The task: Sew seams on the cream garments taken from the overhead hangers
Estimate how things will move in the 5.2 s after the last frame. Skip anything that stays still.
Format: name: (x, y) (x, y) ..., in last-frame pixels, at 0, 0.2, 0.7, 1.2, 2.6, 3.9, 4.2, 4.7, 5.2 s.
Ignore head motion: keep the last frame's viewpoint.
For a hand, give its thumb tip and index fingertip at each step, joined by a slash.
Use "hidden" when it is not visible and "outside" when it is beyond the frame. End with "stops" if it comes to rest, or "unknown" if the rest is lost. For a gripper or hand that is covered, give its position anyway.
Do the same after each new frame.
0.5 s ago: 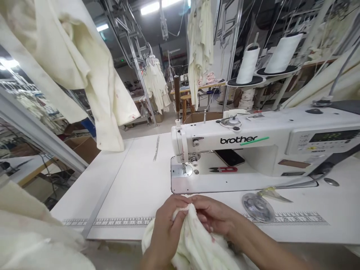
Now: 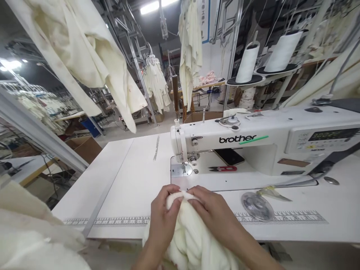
cream printed garment: (190, 238) (188, 232) (185, 220) (187, 224) (190, 215) (189, 221) (188, 216) (187, 206) (186, 196)
left hand: (178, 195)/(177, 186) (182, 190)/(184, 184) (183, 172)/(181, 176) (181, 169)/(182, 171) (180, 167)/(182, 169) (180, 165)/(180, 165) stops
right hand: (192, 199)/(187, 202) (192, 189)/(184, 194) (188, 172)/(190, 176) (191, 169)/(192, 172) (193, 168)/(192, 172) (192, 166)/(191, 170) (191, 165)/(191, 169) (196, 161)/(194, 164) (196, 161)/(194, 165)

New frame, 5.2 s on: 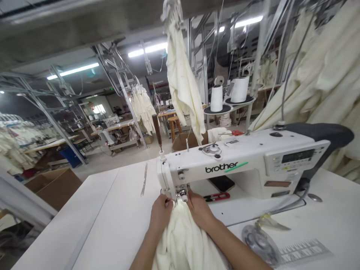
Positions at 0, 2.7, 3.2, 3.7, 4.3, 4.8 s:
cream printed garment: (181, 240) outside stops

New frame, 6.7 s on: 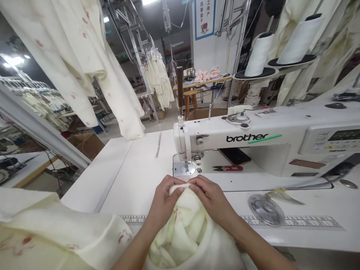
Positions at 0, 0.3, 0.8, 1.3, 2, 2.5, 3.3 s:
cream printed garment: (188, 236) (184, 225) (189, 230) (192, 224) (192, 228) (193, 230) (190, 220)
left hand: (183, 186)/(186, 184) (186, 174)/(185, 174) (183, 170)/(183, 172) (184, 168)/(185, 170) (182, 167)/(184, 168) (182, 165)/(182, 164) (182, 166)/(182, 164)
right hand: (192, 184)/(187, 188) (192, 173)/(190, 176) (194, 170)/(194, 173) (196, 169)/(195, 171) (195, 167)/(195, 170) (195, 165)/(194, 168) (194, 165)/(194, 167)

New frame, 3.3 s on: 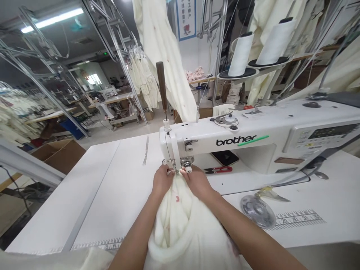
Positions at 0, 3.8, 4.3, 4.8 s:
cream printed garment: (183, 229) outside stops

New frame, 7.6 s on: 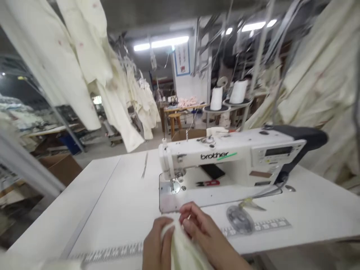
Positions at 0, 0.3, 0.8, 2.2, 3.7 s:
cream printed garment: (183, 251) (179, 267) (173, 258) (175, 237) (173, 236)
left hand: (167, 225)/(171, 225) (168, 226)/(168, 215) (171, 205)/(171, 206) (168, 186)/(170, 187) (168, 183)/(169, 182)
right hand: (181, 225)/(181, 222) (179, 226)/(179, 230) (177, 203)/(179, 207) (179, 186)/(178, 189) (181, 179)/(180, 183)

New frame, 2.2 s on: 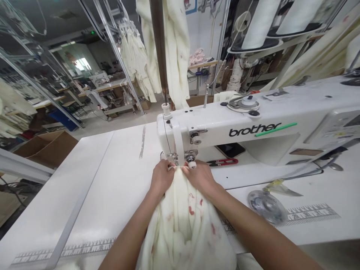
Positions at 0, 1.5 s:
right hand: (186, 166)/(185, 169) (189, 159)/(187, 164)

